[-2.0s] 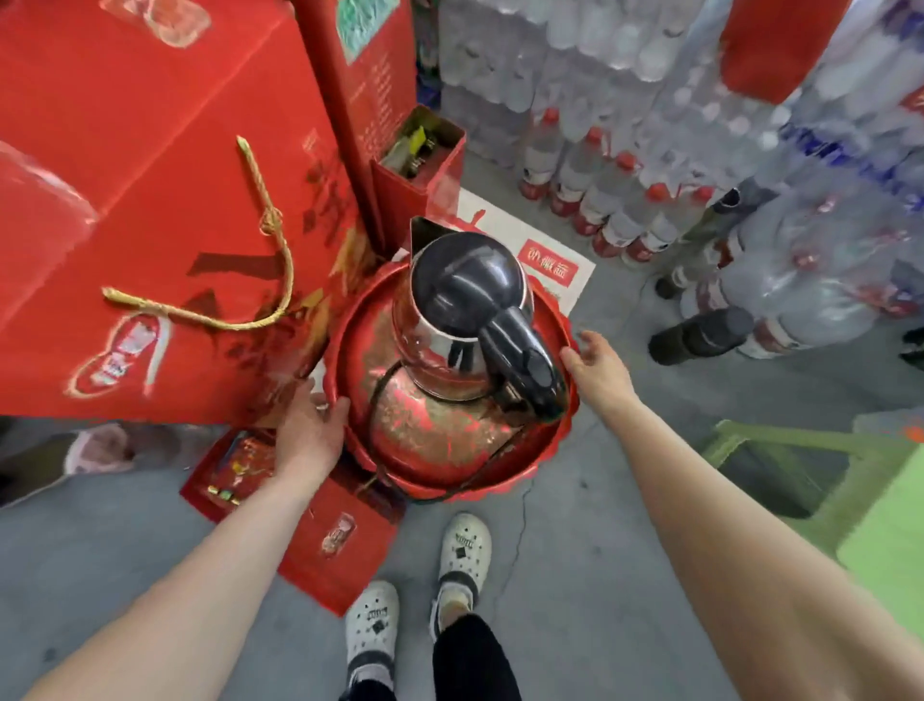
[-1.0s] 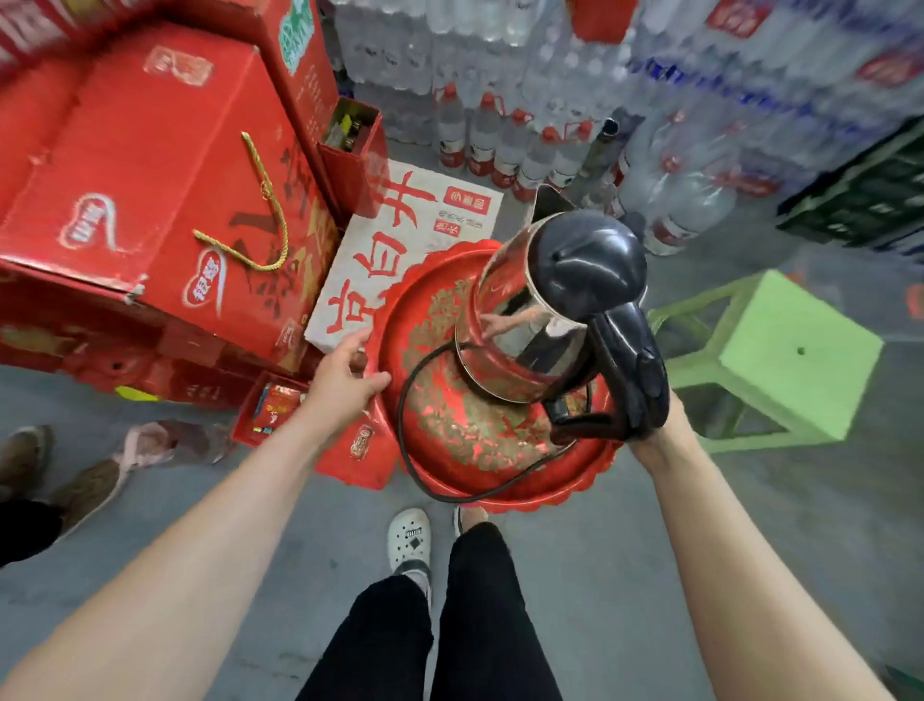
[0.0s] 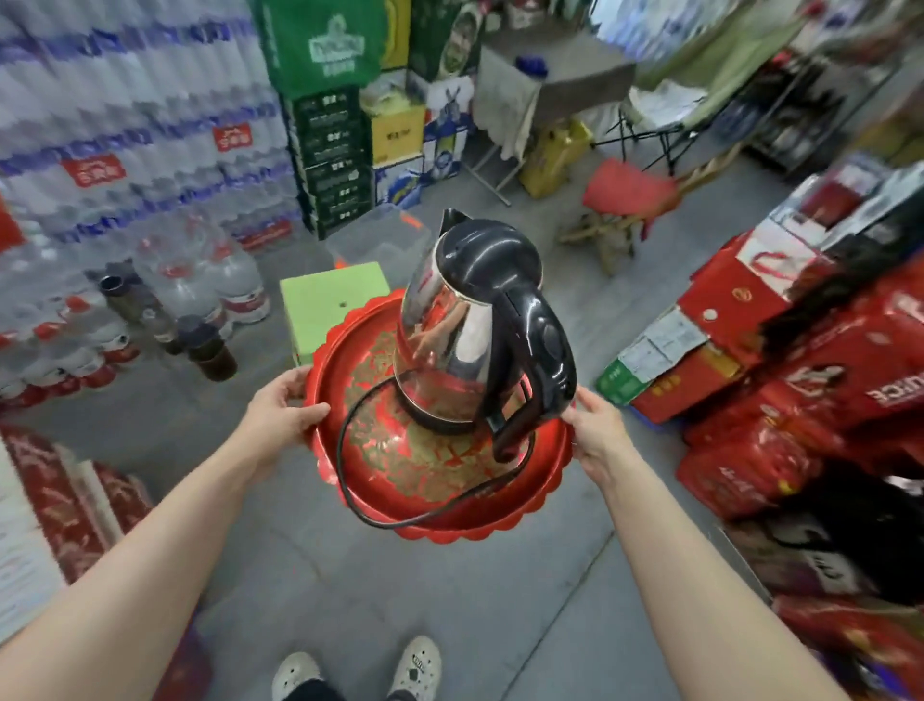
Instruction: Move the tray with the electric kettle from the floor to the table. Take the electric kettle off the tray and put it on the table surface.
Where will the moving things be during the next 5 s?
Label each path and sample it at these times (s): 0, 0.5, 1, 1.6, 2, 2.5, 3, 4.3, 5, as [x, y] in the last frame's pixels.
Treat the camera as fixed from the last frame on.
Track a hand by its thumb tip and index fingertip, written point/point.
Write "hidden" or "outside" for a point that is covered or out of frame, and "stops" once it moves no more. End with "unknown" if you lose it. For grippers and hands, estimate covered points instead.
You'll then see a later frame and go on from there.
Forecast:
red round tray: [439, 416] [556, 265] [610, 142] [627, 64] [635, 27] outside [612, 0] [583, 46] [584, 38]
steel electric kettle with black handle: [468, 321] [594, 193] [645, 85] [651, 21] outside outside outside [592, 26] outside
black kettle base with cord: [440, 421] [557, 267] [609, 144] [625, 67] [635, 30] [642, 3] [610, 6] [580, 53] [595, 13]
left hand: [325, 412]/[325, 369] [471, 240]/[473, 216] [544, 120]/[546, 103] [575, 50]/[575, 40] [593, 14]/[594, 6] outside outside [555, 43]/[548, 38] outside/[584, 3]
right hand: [556, 416]/[554, 389] [652, 290]/[646, 275] [685, 171]/[686, 164] [685, 84]/[686, 83] [685, 50]/[686, 46] [687, 17]/[687, 7] [650, 18]/[650, 13] [613, 55]/[613, 55] [613, 12]/outside

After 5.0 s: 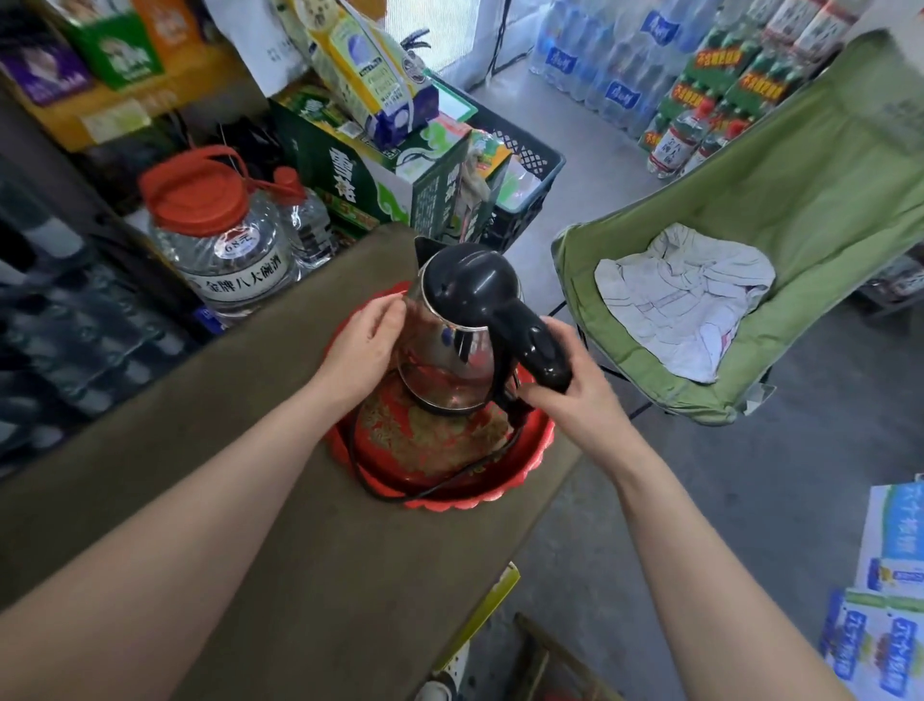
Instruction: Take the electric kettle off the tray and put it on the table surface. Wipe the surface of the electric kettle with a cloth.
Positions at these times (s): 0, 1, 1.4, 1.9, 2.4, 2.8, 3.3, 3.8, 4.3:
steel electric kettle with black handle: [459, 325] [451, 328] [353, 445] [199, 611] [222, 596] [228, 591] [226, 594] [236, 600] [255, 570]
black kettle base with cord: [445, 409] [456, 428] [342, 614] outside outside outside outside stops
left hand: [402, 305]/[407, 298] [440, 418]/[405, 328] [336, 582]/[298, 432] outside/[174, 604] [215, 692]/[181, 564] [193, 690]/[172, 561] outside outside outside/[168, 567]
right hand: [522, 390]/[527, 321] [525, 401]/[500, 339] [459, 519]/[440, 438] [333, 652]/[318, 572] [330, 651]/[319, 584] [334, 642]/[328, 595] outside outside outside

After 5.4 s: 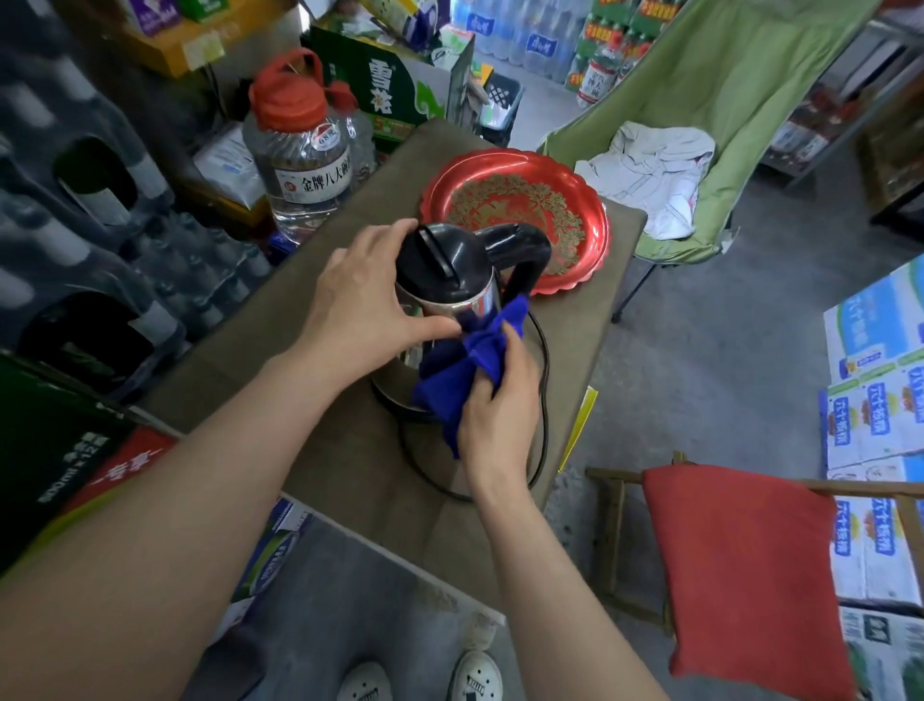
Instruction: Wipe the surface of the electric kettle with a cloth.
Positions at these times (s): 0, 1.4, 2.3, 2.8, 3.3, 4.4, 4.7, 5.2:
steel electric kettle with black handle: [437, 311] [425, 329] [444, 325] [437, 323] [424, 322] [423, 321] [434, 306] [435, 310]
blue cloth: [465, 369] [432, 247] [482, 238] [513, 264] [541, 328] [444, 249] [473, 356] [458, 364]
left hand: [461, 327]/[410, 222] [448, 327]/[400, 236] [502, 301]/[424, 198] [486, 309]/[445, 213] [425, 313]/[438, 205] [431, 298]/[405, 218] [421, 319]/[382, 253] [382, 377]/[373, 341]
right hand: [485, 381]/[503, 328] [472, 278]/[438, 228] [526, 266]/[491, 200] [542, 266]/[520, 216] [562, 326]/[522, 282] [474, 239]/[434, 199] [481, 405]/[462, 335] [476, 398]/[440, 384]

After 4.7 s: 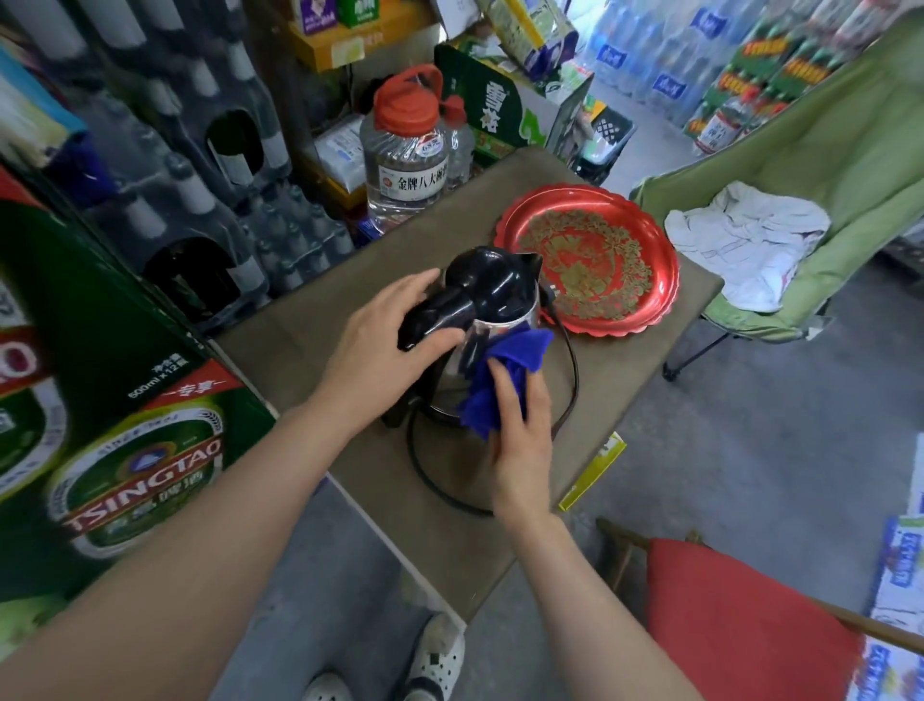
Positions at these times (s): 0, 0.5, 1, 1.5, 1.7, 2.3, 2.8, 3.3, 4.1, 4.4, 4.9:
steel electric kettle with black handle: [479, 321] [469, 366] [452, 432] [462, 427] [465, 410] [473, 399] [473, 398] [477, 366] [483, 489] [490, 478] [474, 433]
blue cloth: [502, 376] [484, 395] [492, 387] [521, 391] [515, 381] [524, 363] [525, 383] [523, 395] [549, 494] [557, 487] [518, 424]
left hand: [457, 332]/[440, 265] [411, 373]/[413, 339] [408, 381]/[416, 382] [401, 385]/[414, 371] [404, 370]/[417, 347] [497, 345]/[498, 285] [481, 346]/[495, 293] [406, 311]/[380, 273] [401, 411]/[392, 403] [403, 406]/[394, 400] [400, 379]/[394, 357]
right hand: [495, 422]/[494, 354] [496, 415]/[464, 392] [498, 408]/[487, 375] [539, 388]/[556, 346] [525, 388]/[542, 347] [541, 368]/[554, 329] [554, 366]/[557, 339] [549, 359]/[533, 349] [586, 459]/[561, 454] [587, 450]/[571, 447] [498, 433]/[518, 398]

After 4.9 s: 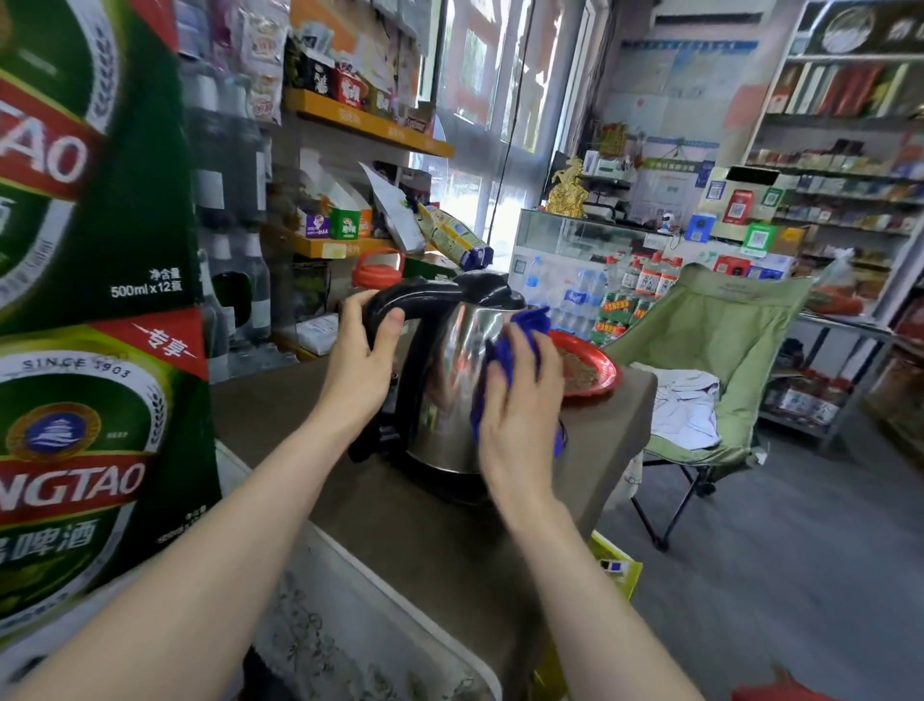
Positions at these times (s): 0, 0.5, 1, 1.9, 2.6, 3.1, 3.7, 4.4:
steel electric kettle with black handle: [469, 383] [463, 376] [476, 421] [473, 388] [483, 394] [492, 398] [494, 393] [500, 372]
blue cloth: [513, 361] [489, 372] [467, 357] [409, 398] [413, 375] [462, 316] [456, 339] [484, 408]
left hand: [395, 308]/[388, 298] [399, 315]/[397, 295] [482, 359]/[457, 296] [420, 422]/[416, 410] [465, 390]/[465, 337] [484, 309]/[489, 279] [458, 314]/[471, 314] [532, 464]/[538, 461]
right hand: [495, 371]/[507, 335] [485, 403]/[504, 343] [509, 295]/[474, 273] [486, 304]/[469, 290] [510, 341]/[519, 299] [535, 331]/[549, 304] [557, 326]/[580, 328] [570, 316]/[580, 329]

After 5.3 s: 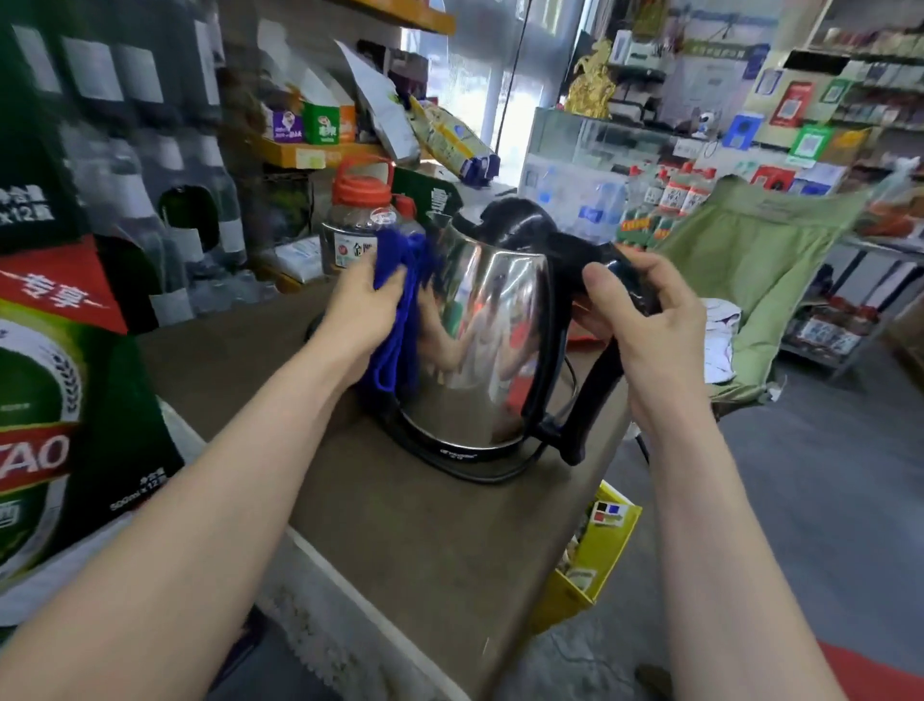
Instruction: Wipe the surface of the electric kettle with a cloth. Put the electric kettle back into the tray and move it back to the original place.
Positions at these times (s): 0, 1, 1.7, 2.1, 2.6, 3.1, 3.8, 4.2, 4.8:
steel electric kettle with black handle: [479, 335] [450, 163] [371, 216] [387, 225] [373, 215] [358, 211] [361, 242] [357, 231] [372, 273]
blue cloth: [397, 306] [396, 464] [380, 456] stops
left hand: [398, 267]/[415, 254] [417, 406]/[394, 369] [378, 299]/[313, 254] [378, 303]/[318, 253] [378, 279]/[310, 262] [375, 284]/[293, 242] [388, 313]/[294, 267] [379, 287]/[299, 258] [387, 331]/[305, 301]
right hand: [582, 268]/[596, 265] [523, 188]/[557, 185] [425, 211]/[447, 221] [439, 156]/[409, 210] [421, 149]/[394, 185] [450, 212]/[446, 199] [448, 218]/[450, 205] [442, 233]/[447, 214] [446, 285]/[467, 277]

